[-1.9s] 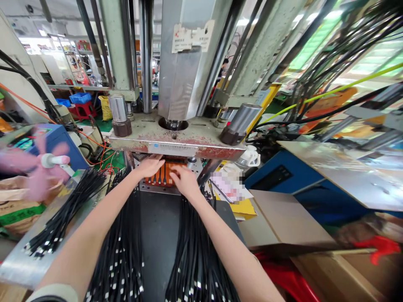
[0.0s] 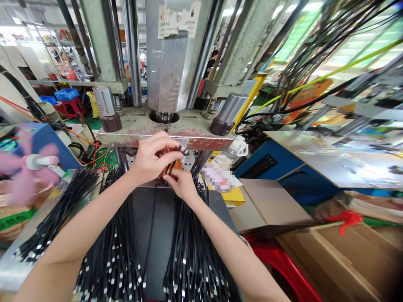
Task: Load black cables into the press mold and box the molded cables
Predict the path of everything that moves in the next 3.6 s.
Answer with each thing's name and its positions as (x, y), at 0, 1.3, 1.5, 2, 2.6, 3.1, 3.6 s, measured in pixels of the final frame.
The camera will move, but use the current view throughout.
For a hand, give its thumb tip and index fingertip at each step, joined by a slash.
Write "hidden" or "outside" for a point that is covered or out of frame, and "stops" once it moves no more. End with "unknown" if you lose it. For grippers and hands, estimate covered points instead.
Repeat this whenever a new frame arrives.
black cable: (151, 228) (151, 228) (151, 228) (139, 223) (165, 202) (180, 168) (180, 159)
black cable: hidden hidden hidden hidden (177, 199) (180, 169) (181, 157)
left hand: (180, 153)/(177, 149) (170, 156)/(169, 152) (164, 191)/(165, 188) (155, 194)/(154, 194) (173, 179)/(173, 183) (185, 156)/(184, 160) (175, 184)/(181, 178)
right hand: (163, 177)/(165, 181) (172, 163)/(172, 162) (188, 182)/(189, 186) (186, 191)/(190, 194) (177, 188)/(178, 192) (171, 194)/(169, 195) (176, 161)/(177, 167)

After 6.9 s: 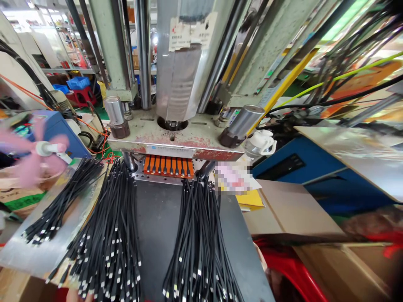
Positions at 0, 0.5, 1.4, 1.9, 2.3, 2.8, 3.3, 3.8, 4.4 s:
black cable: hidden hidden hidden hidden (114, 191) (160, 184) (136, 191) (113, 195) (148, 214)
black cable: hidden hidden hidden (202, 215) (192, 211) (175, 189) (139, 190) (114, 193) (149, 211)

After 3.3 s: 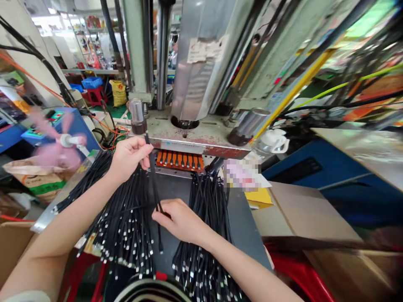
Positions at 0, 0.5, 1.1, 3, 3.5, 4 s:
bunch of black cables: (172, 159) (172, 159) (172, 159) hidden (177, 161) (179, 163)
black cable: (152, 180) (129, 185) (159, 204) stops
black cable: (154, 180) (130, 183) (160, 202) stops
left hand: (154, 149)/(147, 156) (109, 172)/(107, 179) (112, 206)/(106, 206) unknown
right hand: (154, 213)/(160, 225) (150, 198)/(148, 199) (159, 170)/(155, 167) unknown

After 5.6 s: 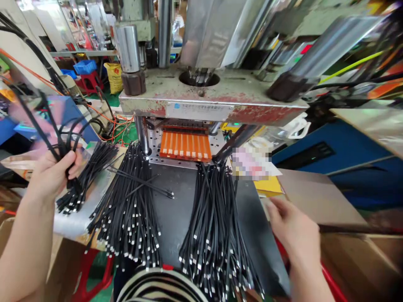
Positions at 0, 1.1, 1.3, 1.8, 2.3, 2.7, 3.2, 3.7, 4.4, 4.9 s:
black cable: (146, 185) (157, 129) (162, 123) (164, 136) (163, 146) (168, 137) stops
black cable: (147, 182) (163, 126) (170, 119) (171, 124) (169, 145) (177, 137) stops
black cable: hidden hidden hidden hidden hidden hidden (172, 154) hidden (192, 124) (182, 132)
black cable: hidden hidden hidden hidden hidden hidden (233, 187) hidden (200, 122) (186, 143)
left hand: (78, 152)/(84, 151) (167, 142)/(166, 140) (162, 146)/(160, 141) (165, 159)/(171, 150) (175, 125)/(176, 126) (158, 166)/(156, 164) (174, 154)/(173, 157) (214, 152)/(211, 157) (199, 129)/(193, 125) (175, 164)/(182, 150)
right hand: (252, 199)/(249, 194) (163, 148)/(166, 154) (165, 136)/(171, 142) (168, 139)/(166, 139) (168, 139)/(173, 140) (213, 180)/(218, 187) (217, 177)/(216, 176) (193, 171)/(188, 175) (178, 143)/(178, 147) (180, 137)/(175, 136)

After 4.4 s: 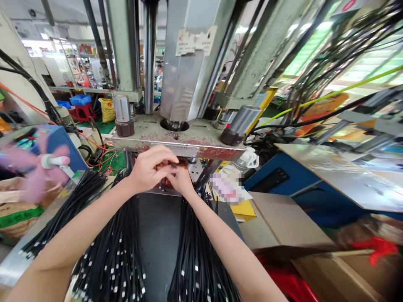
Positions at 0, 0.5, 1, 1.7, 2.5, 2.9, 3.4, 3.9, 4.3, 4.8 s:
black cable: (167, 169) (166, 167) (160, 178) (167, 169) stops
black cable: (173, 167) (169, 176) (165, 178) (172, 170) stops
black cable: hidden hidden hidden hidden (184, 187) (183, 166) (173, 169) (177, 178) (173, 169) (173, 169)
black cable: hidden hidden hidden hidden (187, 186) (188, 165) (179, 169) (182, 179) (178, 170) (178, 170)
left hand: (176, 167)/(173, 162) (162, 193)/(168, 179) (169, 159)/(168, 157) (130, 196)/(124, 199) (195, 173)/(188, 173) (196, 167)/(188, 161) (172, 195)/(178, 183) (180, 158)/(176, 155) (157, 201)/(151, 199) (176, 189)/(175, 191)
right hand: (164, 173)/(164, 176) (166, 167)/(162, 166) (167, 170)/(170, 171) (194, 204)/(198, 206) (176, 197)/(173, 203) (175, 177)/(174, 180) (175, 168)/(172, 166) (174, 169)/(178, 171) (217, 207)/(222, 218) (205, 205)/(203, 205)

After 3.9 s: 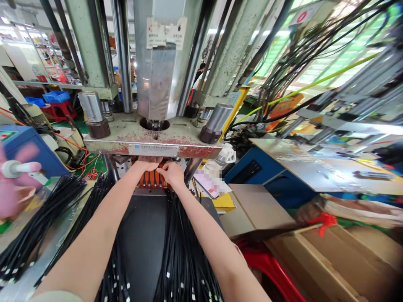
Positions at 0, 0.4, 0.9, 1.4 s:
black cable: (160, 180) (155, 171) stops
black cable: (165, 180) (160, 171) stops
black cable: hidden hidden (147, 193) (167, 181)
black cable: hidden hidden (187, 213) (171, 183)
left hand: (163, 158)/(160, 155) (140, 205)/(135, 203) (157, 193)/(157, 195) (180, 178)/(175, 179)
right hand: (158, 170)/(162, 172) (200, 205)/(205, 215) (187, 205)/(185, 205) (169, 199)/(163, 200)

